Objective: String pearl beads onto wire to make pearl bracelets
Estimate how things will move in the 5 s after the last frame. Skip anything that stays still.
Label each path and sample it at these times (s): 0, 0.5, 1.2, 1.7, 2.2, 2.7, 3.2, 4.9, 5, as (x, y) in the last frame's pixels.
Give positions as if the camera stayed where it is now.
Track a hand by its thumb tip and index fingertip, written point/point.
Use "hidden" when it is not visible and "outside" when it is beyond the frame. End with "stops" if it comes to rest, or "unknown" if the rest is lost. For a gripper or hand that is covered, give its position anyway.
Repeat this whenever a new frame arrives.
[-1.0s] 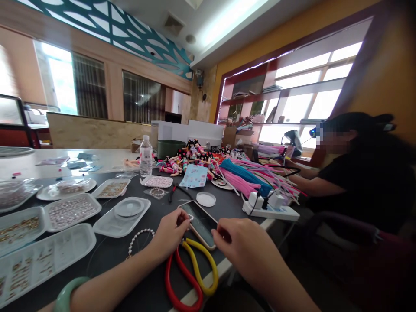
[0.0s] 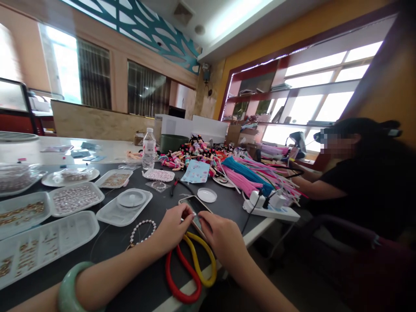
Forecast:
light blue patterned wipe: (196, 172) (196, 172) (196, 172) (196, 172) (191, 169) (193, 169) hidden (177, 196) (179, 197)
unfinished pearl strand on wire: (194, 216) (188, 219) (191, 210) (193, 215) (184, 210) hidden hidden (182, 219) (182, 219)
left hand: (194, 214)/(194, 219) (194, 216)/(195, 219) (193, 214)/(195, 215) (194, 219)/(196, 219) (188, 217)/(194, 215) (189, 220)/(196, 216) (190, 222)/(196, 217) (177, 160)/(191, 182) unknown
right hand: (203, 219)/(199, 219) (202, 221)/(198, 221) (207, 221)/(204, 222) (202, 228)/(196, 228) (204, 182)/(197, 169) (199, 174)/(196, 170) unknown

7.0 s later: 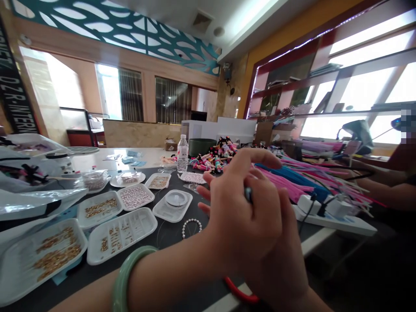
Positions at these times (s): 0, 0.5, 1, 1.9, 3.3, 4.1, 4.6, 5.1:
light blue patterned wipe: (248, 194) (260, 214) hidden hidden hidden hidden hidden hidden
right hand: (272, 193)/(226, 182) (256, 192)/(258, 180) (235, 191)/(219, 186) (238, 185)/(224, 193) unknown

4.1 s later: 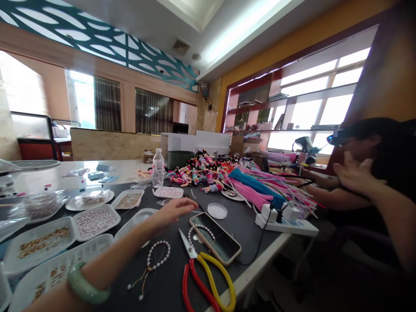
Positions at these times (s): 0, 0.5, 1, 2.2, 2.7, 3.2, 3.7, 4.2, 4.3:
unfinished pearl strand on wire: (201, 229) (201, 229) (201, 229) (211, 237) (206, 237) (201, 237) (195, 237) (190, 228) (191, 225)
left hand: (194, 204)/(198, 204) (197, 213)/(198, 209) (190, 217)/(191, 212) (212, 237)/(209, 233) (205, 234)/(209, 238) (202, 237)/(212, 234) (192, 212)/(197, 203) (195, 201)/(195, 196) (193, 200)/(193, 195)

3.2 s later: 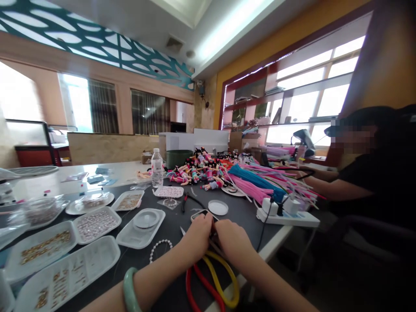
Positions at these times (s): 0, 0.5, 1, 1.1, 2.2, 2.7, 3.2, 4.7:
unfinished pearl strand on wire: (202, 234) (197, 235) (191, 226) (192, 222) (192, 225) (193, 226) (186, 231) (187, 230)
left hand: (203, 234)/(213, 230) (192, 209)/(197, 200) (194, 198)/(194, 194) (193, 198)/(193, 193) (191, 194)/(193, 197) (194, 197)/(192, 203) (188, 206)/(186, 211) (180, 216)/(180, 220)
right hand: (219, 232)/(215, 234) (200, 211)/(200, 217) (199, 201)/(197, 201) (197, 201)/(194, 199) (199, 198)/(195, 198) (199, 201)/(195, 203) (193, 209)/(189, 212) (190, 212)/(188, 212)

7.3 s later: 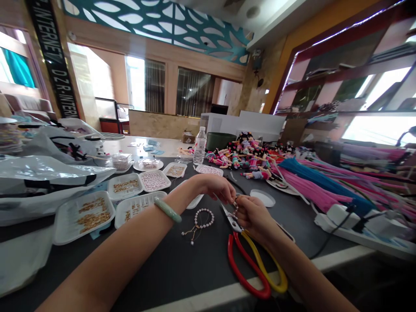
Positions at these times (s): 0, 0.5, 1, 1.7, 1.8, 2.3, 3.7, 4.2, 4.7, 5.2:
unfinished pearl strand on wire: (235, 211) (232, 215) (237, 210) (238, 213) (235, 212) (238, 210) (234, 204) (229, 202) (238, 204) (248, 207)
left hand: (233, 204)/(232, 201) (232, 204)/(231, 202) (233, 203)/(232, 201) (235, 190)/(234, 188) (236, 189)/(235, 188) (236, 196)/(239, 195) (234, 183)/(233, 183) (235, 185)/(232, 184) (254, 181)/(236, 184) (258, 189)/(245, 191)
right hand: (233, 201)/(244, 206) (233, 201)/(248, 207) (236, 202)/(250, 207) (252, 191)/(248, 188) (251, 192)/(253, 195) (242, 195)/(256, 205) (262, 185)/(273, 209) (244, 197)/(242, 205) (253, 190)/(265, 206) (261, 192)/(278, 212)

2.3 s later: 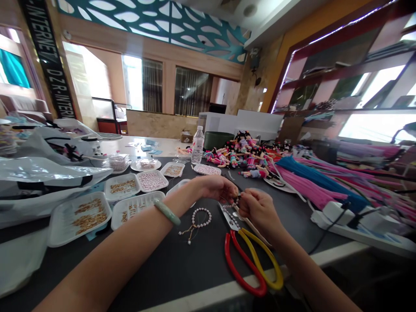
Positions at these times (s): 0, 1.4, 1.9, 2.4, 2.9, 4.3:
unfinished pearl strand on wire: (235, 209) (230, 203) (226, 201) (234, 203) (244, 206) (226, 213)
left hand: (233, 195)/(236, 194) (230, 183)/(229, 182) (232, 184)/(228, 183) (250, 180)/(232, 183) (253, 188)/(241, 190) (230, 195)/(231, 197)
right hand: (239, 194)/(253, 204) (257, 184)/(268, 207) (240, 195)/(239, 204) (249, 188)/(260, 205) (257, 191)/(274, 210) (233, 204)/(233, 218)

